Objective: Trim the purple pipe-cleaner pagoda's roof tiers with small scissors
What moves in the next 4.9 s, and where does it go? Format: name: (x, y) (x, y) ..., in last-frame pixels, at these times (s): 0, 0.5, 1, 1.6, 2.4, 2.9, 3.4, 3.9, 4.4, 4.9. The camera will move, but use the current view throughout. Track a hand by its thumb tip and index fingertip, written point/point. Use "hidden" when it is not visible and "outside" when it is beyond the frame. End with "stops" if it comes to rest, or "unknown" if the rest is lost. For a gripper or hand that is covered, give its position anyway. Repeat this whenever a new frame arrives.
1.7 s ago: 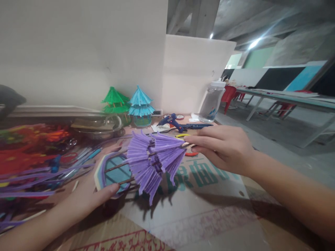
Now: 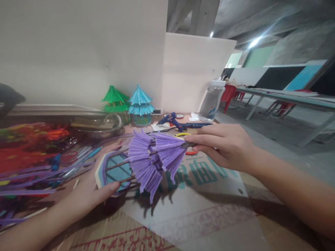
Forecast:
purple pipe-cleaner pagoda: (146, 162) (145, 162) (145, 162) (145, 162) (146, 163) (146, 163) (146, 163) (140, 152) (148, 146) (149, 148)
small metal scissors: (189, 144) (188, 145) (188, 146) (189, 145) (190, 145) (188, 148) (187, 147) (190, 129) (180, 124) (181, 127)
left hand: (121, 177)/(121, 149) (121, 177)/(121, 149) (120, 178)/(120, 149) (119, 178)/(119, 149) (121, 176)/(121, 149) (121, 176)/(121, 149) (121, 177)/(121, 148) (118, 165)/(116, 145) (140, 173)/(138, 147) (119, 134)/(119, 136)
right hand: (196, 145)/(188, 141) (195, 147)/(187, 142) (195, 146)/(187, 143) (196, 146)/(187, 142) (195, 147)/(187, 142) (193, 149)/(185, 142) (193, 150)/(185, 144) (191, 139)/(190, 129) (163, 129)/(157, 118) (173, 127)/(165, 126)

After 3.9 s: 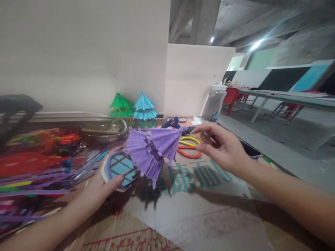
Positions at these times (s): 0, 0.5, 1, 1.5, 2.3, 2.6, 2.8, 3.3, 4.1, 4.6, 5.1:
purple pipe-cleaner pagoda: (146, 155) (153, 150) (154, 152) (156, 151) (158, 154) (156, 153) (155, 153) (160, 156) (159, 156) (155, 152) (152, 152)
small metal scissors: (193, 133) (183, 129) (184, 131) hidden hidden hidden (188, 126) (179, 144) (177, 144) (180, 145) (176, 147)
left hand: (125, 168)/(122, 149) (146, 175)/(143, 151) (128, 139)/(128, 140) (158, 128)/(159, 122) (160, 129)/(163, 131) (157, 127)/(160, 130) (156, 125)/(161, 129) (164, 131)/(174, 128) (166, 129)/(171, 130) (159, 122)/(160, 110) (150, 135)/(157, 117)
right hand: (193, 143)/(193, 134) (167, 133)/(162, 123) (177, 131)/(169, 130) (169, 142)/(163, 146) (165, 150)/(158, 146) (184, 127)/(174, 128) (192, 130)/(183, 122) (187, 148)/(178, 135) (189, 147)/(179, 138) (187, 150)/(181, 136) (184, 152)/(177, 139)

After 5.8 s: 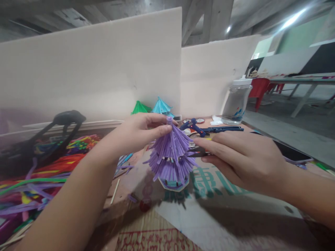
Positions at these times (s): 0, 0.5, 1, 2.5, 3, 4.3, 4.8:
purple pipe-cleaner pagoda: (172, 156) (190, 153) (190, 155) (190, 156) (190, 156) (190, 158) (194, 159)
small metal scissors: (198, 151) (205, 145) (202, 145) (203, 143) (202, 144) hidden hidden
left hand: (173, 130)/(177, 132) (177, 123)/(168, 125) (176, 128)/(171, 130) (176, 132)/(171, 134) (177, 131)/(171, 134) (186, 141)/(191, 119) (184, 138)/(195, 122)
right hand: (206, 156)/(197, 143) (214, 152)/(205, 138) (208, 150)/(206, 143) (209, 147)/(205, 139) (210, 147)/(203, 139) (199, 141)/(194, 139) (195, 151)/(188, 143)

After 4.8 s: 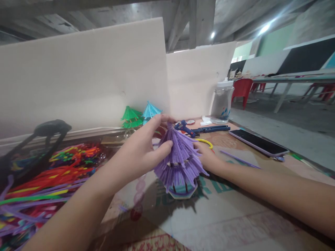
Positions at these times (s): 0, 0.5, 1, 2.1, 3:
purple pipe-cleaner pagoda: (178, 162) (178, 162) (177, 161) (170, 163) (167, 181)
left hand: (169, 142)/(178, 125) (171, 149)/(180, 123) (168, 142)/(174, 114) (172, 151)/(179, 132) (170, 190)/(176, 156)
right hand: (184, 152)/(178, 145) (183, 153)/(177, 146) (184, 152)/(179, 148) (186, 139)/(180, 139) (185, 146)/(184, 151)

